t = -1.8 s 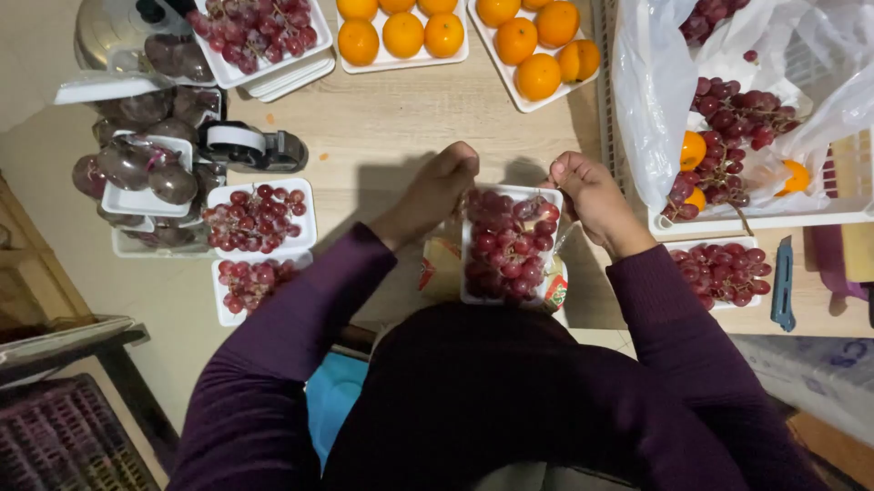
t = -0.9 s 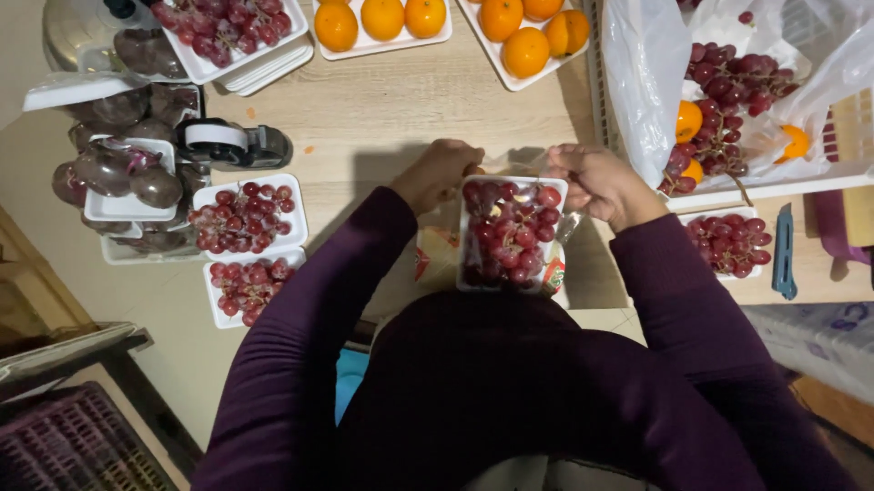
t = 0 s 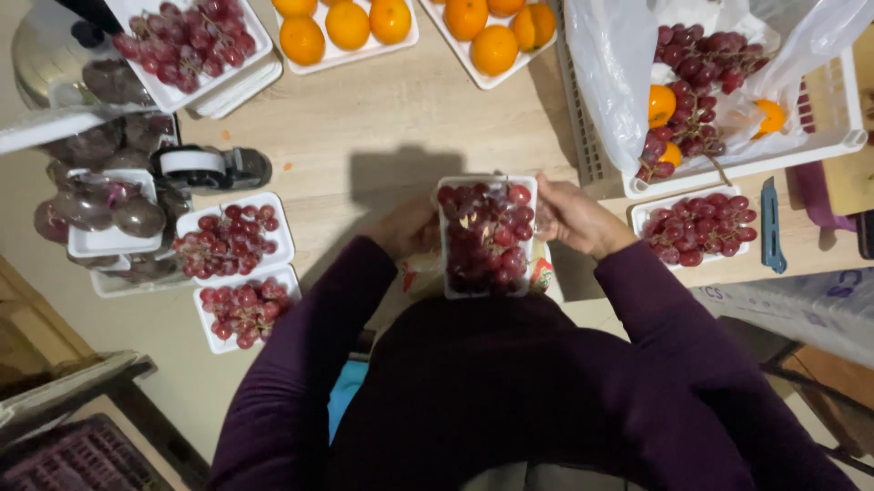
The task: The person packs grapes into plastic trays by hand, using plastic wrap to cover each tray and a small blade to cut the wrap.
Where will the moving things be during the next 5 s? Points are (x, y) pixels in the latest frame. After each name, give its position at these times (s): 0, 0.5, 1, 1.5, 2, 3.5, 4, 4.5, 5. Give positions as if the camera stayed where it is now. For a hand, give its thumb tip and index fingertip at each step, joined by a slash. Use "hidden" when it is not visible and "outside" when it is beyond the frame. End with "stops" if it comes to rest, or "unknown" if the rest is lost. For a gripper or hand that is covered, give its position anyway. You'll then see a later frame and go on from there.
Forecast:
white foam tray of red grapes: (488, 236) (475, 241) (481, 243) (482, 241) (474, 218) (474, 259) (466, 252) (471, 268) (464, 266)
yellow roll of plastic wrap: (477, 276) (477, 276) (509, 276) (513, 253) (459, 160) (471, 159) stops
left hand: (451, 191)/(449, 215) (441, 180)/(468, 198) (432, 167)/(474, 183) (456, 179)/(483, 196) (449, 141)/(471, 167) (440, 200)/(456, 229) (400, 228)/(412, 228) (439, 179)/(473, 206) (444, 203)/(445, 218)
right hand: (532, 172)/(535, 205) (519, 206)/(524, 224) (532, 210)/(528, 233) (544, 264)/(538, 228) (520, 142)/(521, 133) (496, 165)/(484, 183) (487, 171)/(484, 186) (535, 248)/(493, 188) (816, 255)/(822, 230)

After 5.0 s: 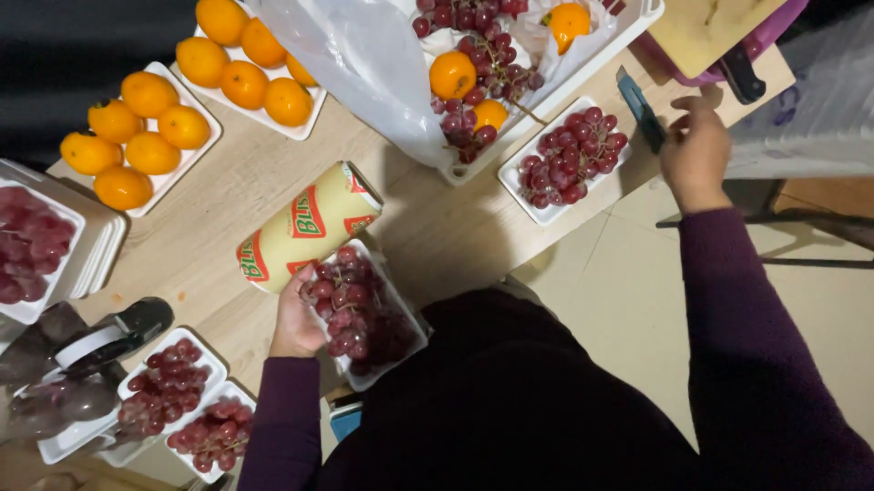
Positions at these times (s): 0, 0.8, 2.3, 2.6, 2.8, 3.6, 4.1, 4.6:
white foam tray of red grapes: (362, 312) (344, 310) (336, 334) (332, 337) (334, 340) (300, 366) (342, 328) (325, 334)
blue utility knife: (640, 110) (624, 150) (356, 220) (339, 246) (309, 252) (377, 261) hidden hidden
left hand: (312, 266)/(319, 281) (293, 259)/(316, 257) (288, 279)/(323, 275) (284, 271)/(319, 272) (287, 274)/(320, 279) (228, 339)/(268, 304) (270, 293)/(291, 287) (235, 282)/(260, 272)
right hand: (681, 134)/(673, 106) (620, 196)/(609, 162) (406, 199)/(380, 194) (339, 207)/(363, 211) (301, 225)/(320, 225) (401, 252)/(391, 236) (319, 228)/(322, 228) (337, 227)/(351, 233)

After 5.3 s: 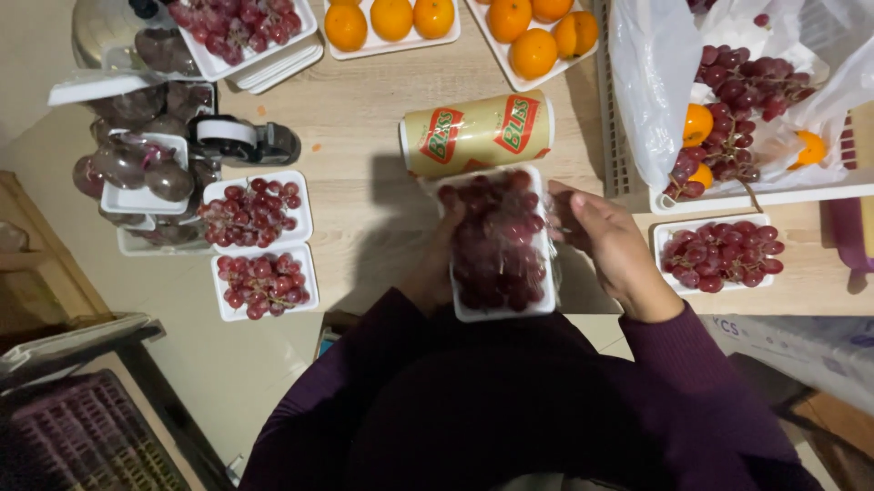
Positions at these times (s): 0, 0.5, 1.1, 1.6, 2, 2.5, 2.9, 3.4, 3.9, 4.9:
white foam tray of red grapes: (497, 243) (502, 199) (512, 199) (516, 208) (520, 216) (521, 220) (530, 229) (546, 252) (538, 251) (495, 183)
left hand: (467, 189)/(515, 199) (453, 157)/(505, 152) (474, 165)/(498, 158) (511, 157)/(535, 162) (506, 185)/(526, 186) (512, 183)/(538, 186) (505, 186)/(539, 198) (510, 217)/(541, 223) (495, 203)/(538, 212) (424, 151)/(487, 135)
right hand: (574, 195)/(551, 195) (590, 214)/(578, 189) (636, 197)/(625, 197) (601, 177)/(595, 180) (594, 176)/(588, 180) (638, 155)/(629, 158) (641, 168)/(635, 168) (619, 183)/(606, 194) (560, 230)/(551, 227) (600, 221)/(592, 228)

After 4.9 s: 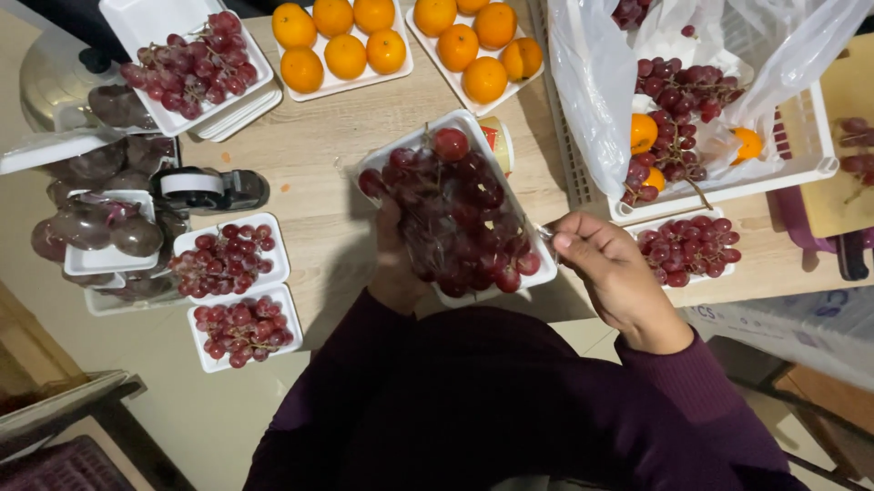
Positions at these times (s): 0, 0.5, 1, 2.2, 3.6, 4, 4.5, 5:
white foam tray of red grapes: (457, 211) (464, 208) (481, 210) (442, 164) (499, 212) (499, 216) (500, 234) (503, 238)
left hand: (386, 188)/(444, 166) (387, 191)/(460, 153) (460, 158)/(480, 150) (340, 144)/(423, 114) (423, 156)/(496, 168) (436, 155)/(529, 170) (427, 188)/(504, 173) (431, 197)/(514, 193)
right hand: (561, 236)/(555, 243) (527, 249)/(495, 254) (614, 194)/(516, 194) (533, 218)/(529, 161) (580, 160)/(564, 182) (588, 158)/(582, 164) (565, 179)/(559, 184) (577, 172)/(569, 177)

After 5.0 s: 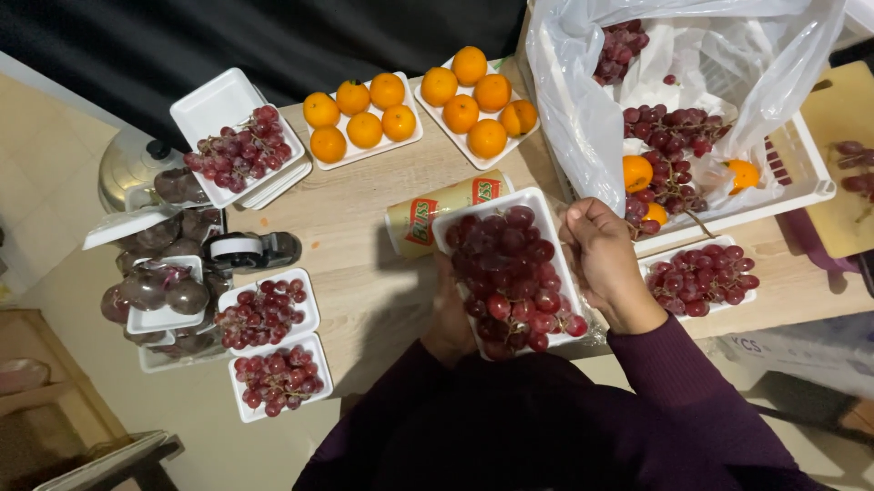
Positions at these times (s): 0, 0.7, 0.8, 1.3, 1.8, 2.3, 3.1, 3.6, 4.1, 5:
white foam tray of red grapes: (511, 276) (507, 273) (504, 270) (473, 242) (467, 239) (467, 235) (478, 235) (460, 229) (468, 239) (469, 222)
left hand: (443, 243)/(517, 234) (427, 225)/(496, 216) (430, 223)/(495, 214) (404, 217)/(460, 198) (384, 216)/(438, 184) (386, 219)/(436, 196) (411, 212)/(460, 195) (381, 212)/(437, 187) (389, 211)/(449, 188) (377, 213)/(446, 187)
right hand: (576, 211)/(569, 216) (536, 264)/(525, 253) (528, 288)/(515, 274) (572, 288)/(567, 261) (572, 278)/(565, 270) (576, 266)/(575, 273) (600, 273)/(606, 270) (569, 246)/(572, 253) (533, 285)/(533, 290) (566, 241)/(561, 233)

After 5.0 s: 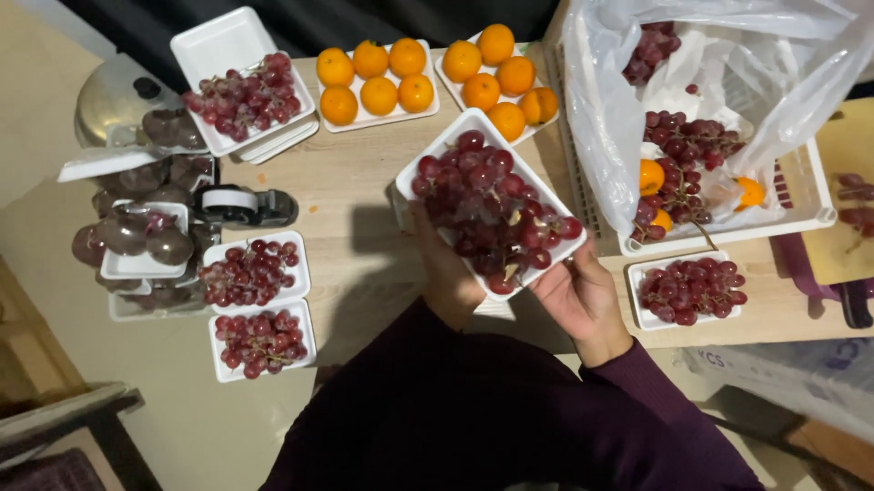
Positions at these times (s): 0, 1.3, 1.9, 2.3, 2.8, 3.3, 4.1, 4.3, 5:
white foam tray of red grapes: (489, 205) (543, 224) (536, 269) (554, 298) (431, 283) (368, 251) (382, 191) stops
yellow roll of plastic wrap: (402, 205) (402, 205) (402, 205) (402, 205) (402, 205) (451, 199) (584, 169) stops
blue utility knife: hidden (512, 283) (512, 283) (512, 283) (512, 283) (512, 283) (488, 291) (507, 287) (558, 278)
left hand: (401, 181)/(471, 165) (485, 207)/(512, 200) (525, 220)/(497, 215) (498, 244)/(509, 263) (349, 232)/(380, 252) (352, 228)/(344, 241) (338, 163)/(331, 172) (321, 197)/(306, 182) (232, 358)/(230, 349)
right hand: (581, 236)/(577, 228) (587, 248)/(617, 196) (602, 234)/(608, 223) (574, 264)/(559, 254) (468, 258)/(453, 278) (520, 178)/(523, 164) (513, 292)/(510, 274) (531, 298)/(518, 279) (493, 292)/(479, 271)

